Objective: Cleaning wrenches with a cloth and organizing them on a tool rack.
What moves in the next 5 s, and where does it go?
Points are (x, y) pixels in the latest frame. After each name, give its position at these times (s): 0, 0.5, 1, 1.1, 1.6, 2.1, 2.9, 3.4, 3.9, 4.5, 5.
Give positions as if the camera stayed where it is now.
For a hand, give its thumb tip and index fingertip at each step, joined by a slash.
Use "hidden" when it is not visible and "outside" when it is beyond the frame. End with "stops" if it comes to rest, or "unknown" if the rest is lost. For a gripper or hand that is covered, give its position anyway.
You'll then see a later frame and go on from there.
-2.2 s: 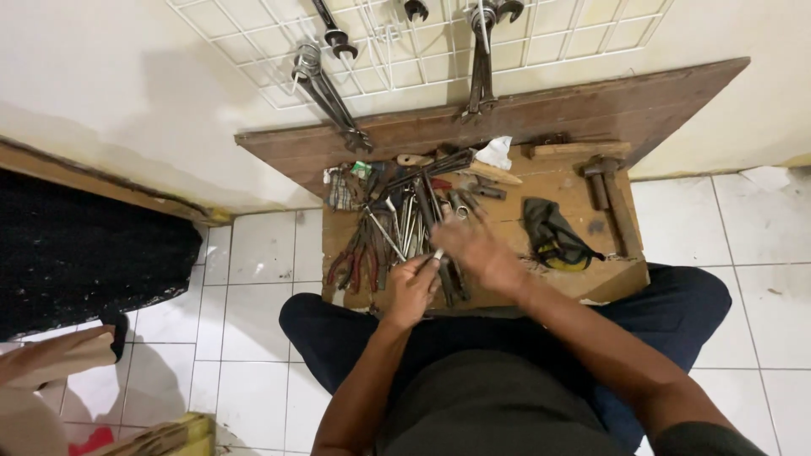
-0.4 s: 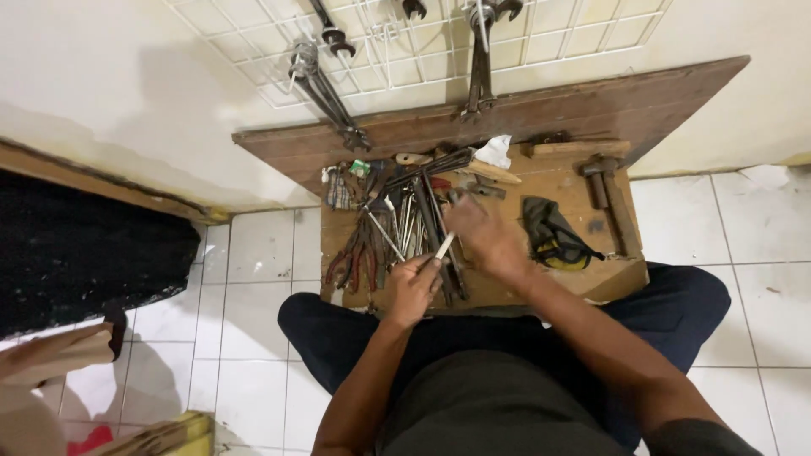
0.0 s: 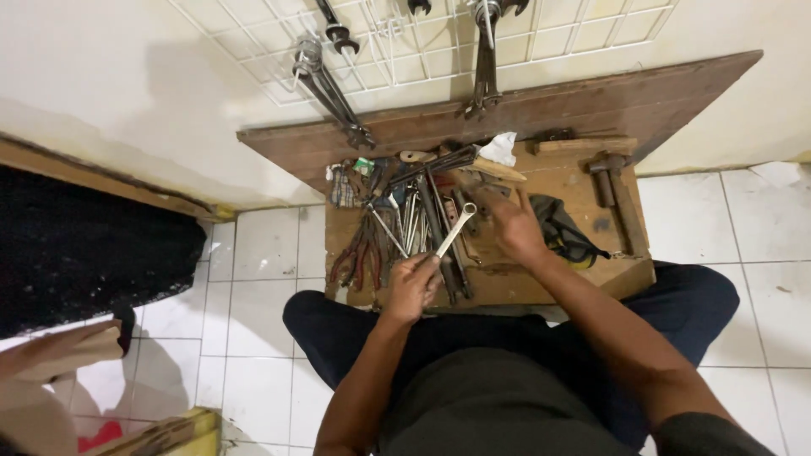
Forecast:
silver combination wrench: (446, 243) (449, 242) (448, 236) (435, 232) (434, 252) (437, 255) (440, 250) (430, 251) (439, 245) (442, 230) (436, 245)
small brown sandpaper piece: hidden (456, 245) (463, 240) (465, 226) hidden hidden hidden hidden hidden (469, 219) hidden
left hand: (435, 258)/(443, 266) (437, 253)/(437, 259) (442, 257)/(445, 259) (442, 256)/(444, 256) (439, 261)/(443, 260) (436, 259)/(437, 282) (435, 259)/(444, 280) (428, 258)/(439, 262) (425, 256)/(435, 262) (438, 246)/(441, 255) (433, 253)/(444, 262)
right hand: (486, 210)/(477, 192) (450, 223)/(451, 227) (451, 242)/(449, 221) (454, 246)/(440, 219) (456, 242)/(430, 230) (464, 242)/(430, 222) (466, 239)/(440, 216) (455, 249)/(422, 232) (483, 212)/(461, 195) (478, 197)/(471, 212) (463, 242)/(442, 217)

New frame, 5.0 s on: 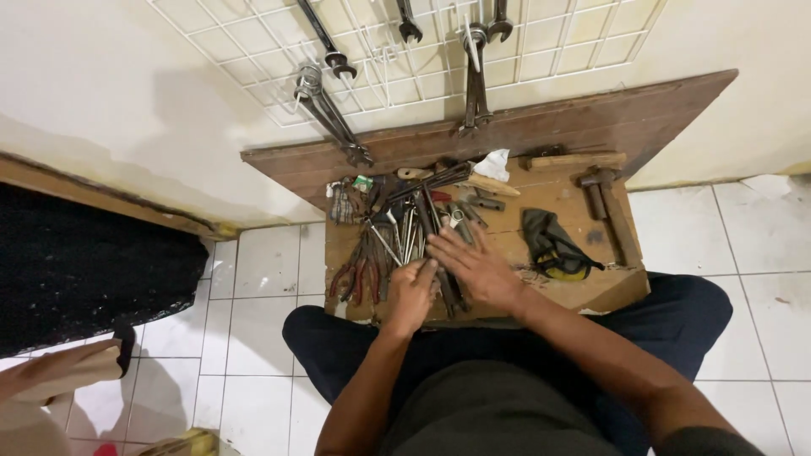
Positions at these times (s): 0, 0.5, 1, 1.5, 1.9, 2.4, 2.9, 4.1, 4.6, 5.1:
left hand: (432, 265)/(443, 274) (441, 271)/(444, 283) (427, 269)/(438, 278) (432, 267)/(436, 283) (442, 278)/(437, 289) (427, 264)/(436, 273) (434, 270)/(438, 281) (439, 264)/(448, 273) (436, 266)/(444, 280) (435, 257)/(443, 266)
right hand: (461, 253)/(440, 229) (456, 253)/(437, 227) (467, 243)/(439, 219) (463, 257)/(428, 239) (468, 244)/(438, 225) (470, 248)/(437, 228) (469, 249)/(451, 234) (477, 238)/(451, 214) (465, 255)/(433, 235) (468, 222)/(485, 227)

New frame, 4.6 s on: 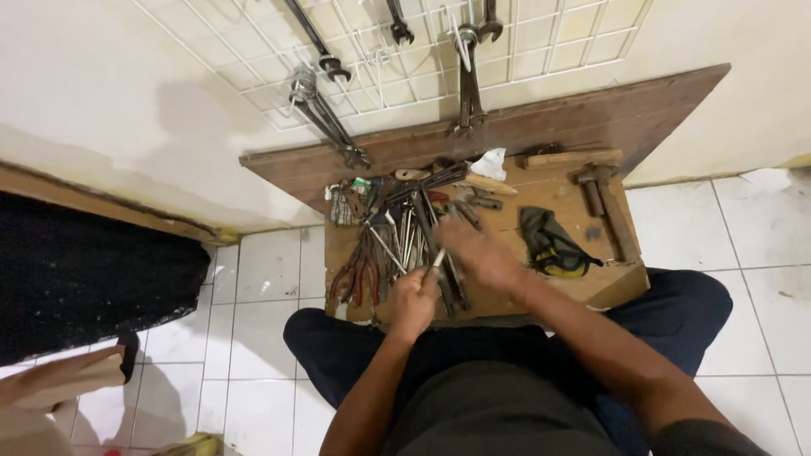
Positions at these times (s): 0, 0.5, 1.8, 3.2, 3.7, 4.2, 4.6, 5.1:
silver combination wrench: (438, 258) (436, 244) (427, 216) (430, 250) (438, 251) (432, 260) (436, 253) (429, 253)
small brown sandpaper piece: hidden (460, 235) (452, 283) hidden hidden hidden hidden hidden
left hand: (433, 267)/(442, 281) (432, 258)/(440, 266) (434, 237)/(440, 236) (434, 253)/(444, 252) (432, 263)/(441, 262) (428, 268)/(439, 265) (429, 265)/(437, 270) (424, 264)/(436, 263)
right hand: (462, 255)/(430, 236) (465, 222)/(483, 228) (452, 277)/(451, 274) (487, 203)/(462, 192) (459, 241)/(442, 217) (456, 264)/(427, 240) (471, 268)/(442, 216) (458, 260)/(429, 229)

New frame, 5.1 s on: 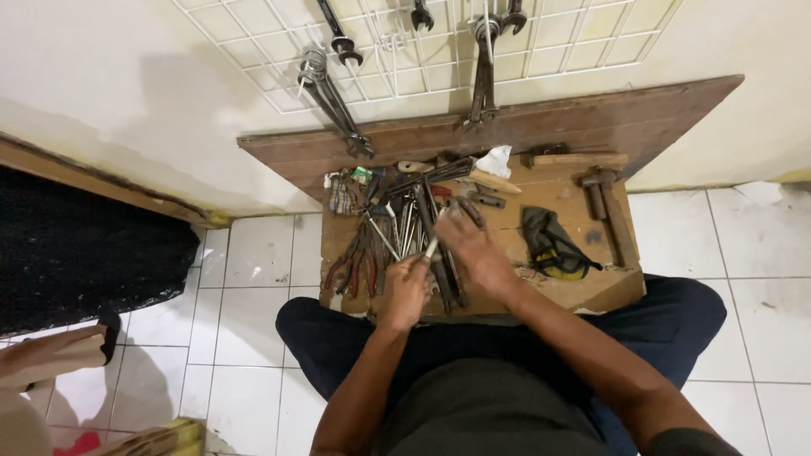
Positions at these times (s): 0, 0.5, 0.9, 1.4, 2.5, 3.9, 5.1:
silver combination wrench: (432, 247) (427, 251) (431, 247) (432, 248) (443, 255) (451, 235) (438, 250)
left hand: (427, 258)/(439, 258) (427, 259)/(435, 259) (421, 257)/(432, 257) (427, 259)/(436, 261) (439, 269)/(440, 266) (443, 257)/(446, 258) (437, 262)/(438, 265)
right hand: (460, 255)/(434, 223) (460, 263)/(426, 230) (461, 261)/(429, 227) (459, 250)/(432, 222) (464, 247)/(440, 218) (450, 227)/(451, 231) (456, 239)/(434, 224)

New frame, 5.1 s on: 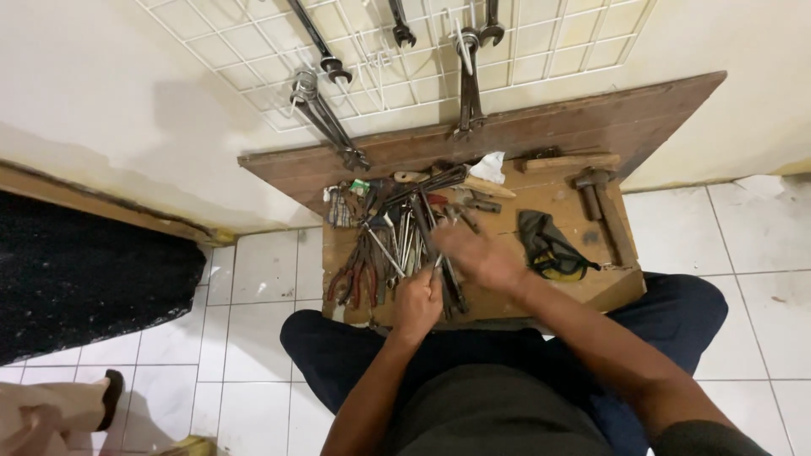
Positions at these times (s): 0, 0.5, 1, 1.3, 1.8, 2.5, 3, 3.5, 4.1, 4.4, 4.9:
silver combination wrench: (438, 260) (440, 252) (432, 256) (430, 255) (436, 254) (411, 246) (468, 216) (441, 248) (458, 266) (459, 265) (436, 230)
dark grey and yellow cloth: (551, 248) (551, 248) (551, 248) (551, 248) (551, 248) (542, 232) (456, 242) (492, 205) (471, 235) (470, 231) (477, 234)
left hand: (437, 271)/(440, 274) (436, 259)/(445, 267) (427, 263)/(420, 275) (428, 263)/(423, 277) (427, 270)/(439, 278) (407, 262)/(419, 263) (450, 259)/(463, 252) (437, 268)/(438, 283) (452, 278)/(452, 296) (452, 280)/(449, 293) (424, 257)/(441, 264)
right hand: (456, 248)/(433, 234) (466, 254)/(442, 218) (454, 258)/(428, 234) (458, 264)/(423, 237) (480, 220)/(467, 205) (546, 235)/(541, 222) (460, 221)/(459, 225) (499, 189)/(493, 179) (461, 250)/(468, 239) (463, 242)/(469, 237) (499, 198)/(480, 215)

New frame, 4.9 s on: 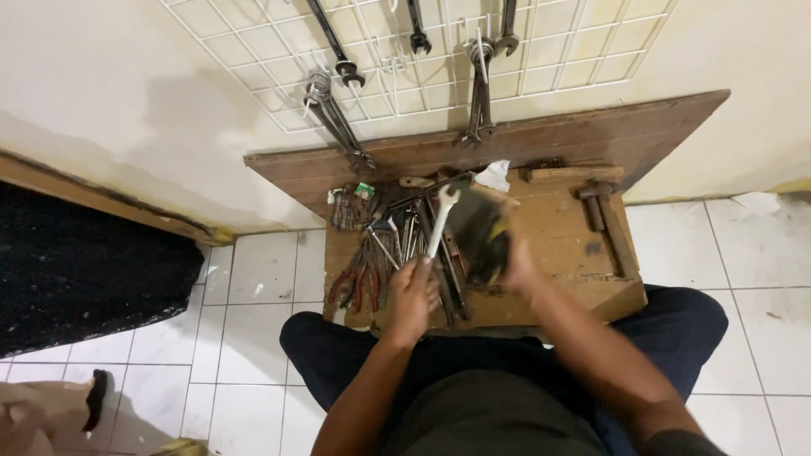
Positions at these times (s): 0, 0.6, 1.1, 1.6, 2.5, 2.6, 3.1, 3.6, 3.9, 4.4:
silver combination wrench: (437, 232) (452, 250) (454, 249) (447, 253) (433, 261) (440, 262) (434, 275) (436, 213) (379, 203) (465, 215)
dark grey and yellow cloth: (479, 236) (465, 234) (468, 233) (433, 253) (507, 222) (464, 268) (492, 315) (463, 289) (480, 326) (457, 251)
left hand: (425, 259)/(443, 265) (448, 258)/(462, 265) (447, 263)/(458, 271) (437, 268)/(436, 282) (417, 273)/(412, 285) (428, 266)/(425, 281) (412, 267)/(409, 272) (452, 239)/(459, 235) (390, 220)/(410, 229) (459, 262)/(456, 263)
right hand: (500, 200)/(481, 217) (476, 198)/(466, 209) (486, 200)/(479, 203) (437, 248)/(434, 231) (514, 200)/(492, 209) (451, 267)/(451, 240) (478, 294)/(467, 276) (460, 249)/(465, 260) (454, 287)/(470, 293) (462, 216)/(458, 228)

